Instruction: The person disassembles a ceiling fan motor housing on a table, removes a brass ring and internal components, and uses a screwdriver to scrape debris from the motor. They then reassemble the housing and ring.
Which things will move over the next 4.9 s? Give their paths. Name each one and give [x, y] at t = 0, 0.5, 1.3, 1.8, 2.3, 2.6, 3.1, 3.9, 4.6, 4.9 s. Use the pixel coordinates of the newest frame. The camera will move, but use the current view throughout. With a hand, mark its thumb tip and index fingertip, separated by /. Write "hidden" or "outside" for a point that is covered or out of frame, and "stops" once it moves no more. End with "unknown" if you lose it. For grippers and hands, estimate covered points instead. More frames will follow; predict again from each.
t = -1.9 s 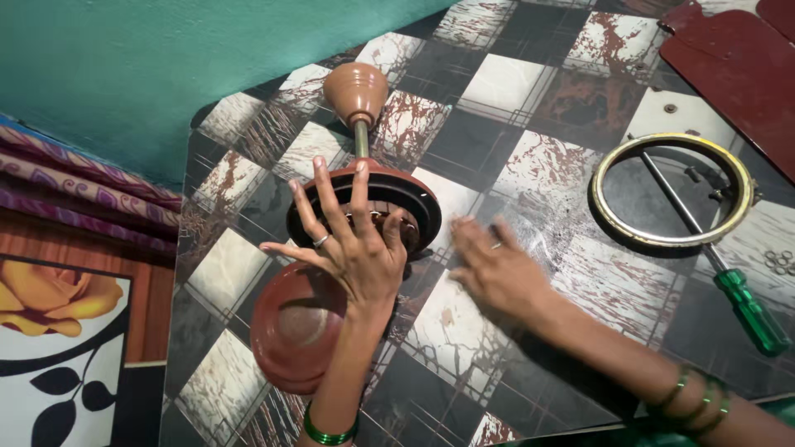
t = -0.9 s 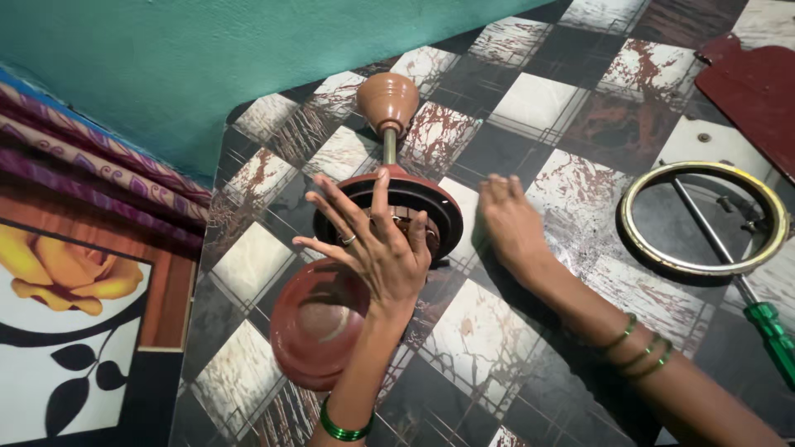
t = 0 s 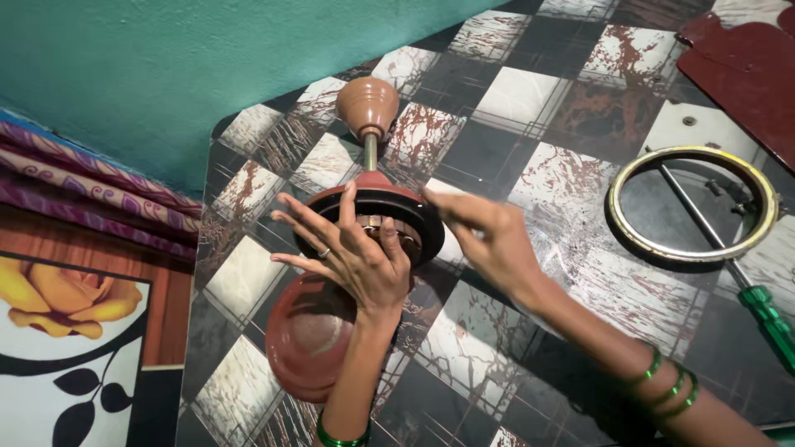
brown ceiling fan motor with downrod: [369, 211] [369, 212] [372, 206] [371, 209] [376, 206] [379, 201] [379, 200] [384, 204] stops
brass ring: [692, 204] [692, 204] [692, 204] [692, 204] [678, 190] [614, 115] [556, 127] [577, 138] stops
green-handled screwdriver: [737, 272] [737, 272] [737, 272] [737, 272] [737, 272] [737, 272] [737, 272] [720, 262] [790, 188] outside
left hand: [382, 220]/[345, 185] [377, 218]/[344, 185] [380, 213]/[345, 181] [385, 215]/[352, 180] [402, 215]/[370, 181] [411, 214]/[384, 181] [416, 212]/[390, 177] [424, 206]/[404, 179] [426, 203]/[410, 177] [421, 207]/[411, 182]
right hand: [451, 221]/[433, 198] [468, 237]/[452, 218] [527, 213]/[550, 190] [765, 165]/outside [727, 177]/[755, 202] [662, 107]/[682, 136] [591, 118]/[620, 132] [705, 283]/[747, 278] [781, 210]/outside [553, 343]/[528, 293]

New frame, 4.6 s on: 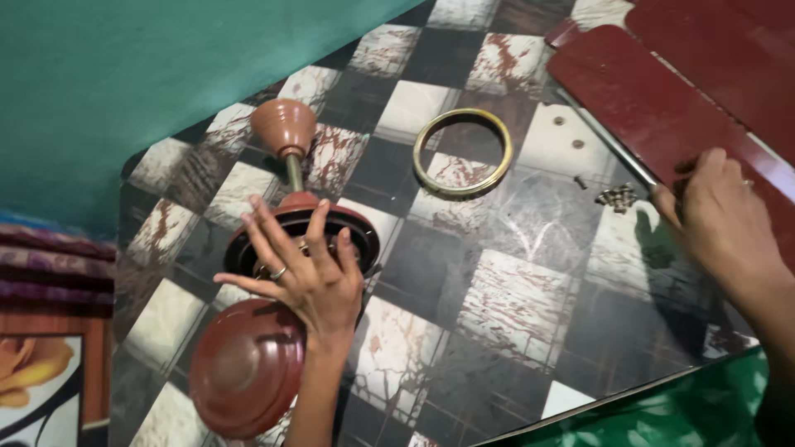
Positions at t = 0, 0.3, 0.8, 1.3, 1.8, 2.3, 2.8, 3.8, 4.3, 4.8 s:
brown ceiling fan motor with downrod: [302, 232] [303, 233] [308, 232] [313, 236] [304, 231] [305, 240] [314, 238] [335, 222] [331, 223] [325, 221]
green-handled screwdriver: [646, 178] [655, 161] stops
left hand: [339, 227]/[324, 203] [334, 232]/[325, 208] [338, 246]/[328, 209] [331, 245]/[293, 209] [313, 247]/[275, 215] [321, 250]/[282, 217] [331, 262]/[287, 223] [346, 269]/[306, 233] [346, 269]/[306, 236] [346, 269]/[300, 236]
right hand: [653, 195]/[691, 178] [485, 342]/[456, 297] [487, 317]/[505, 262] [467, 279]/[479, 229] [397, 241]/[416, 190] [401, 309]/[418, 253] [429, 357]/[449, 296] [430, 443]/[423, 395] [564, 367]/[536, 333] [620, 296]/[608, 257]

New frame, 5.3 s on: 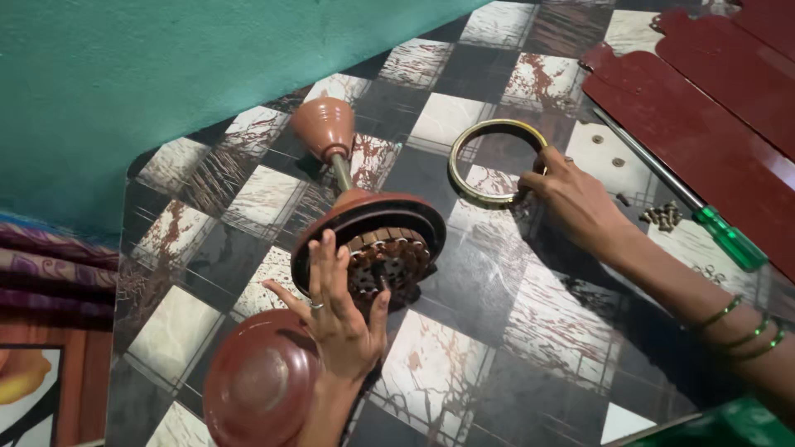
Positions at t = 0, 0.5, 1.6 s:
brass ring: [499, 161] [498, 125] [498, 125]
right hand: [542, 191]/[522, 183] [464, 167]/[457, 161] [502, 186]/[480, 190]

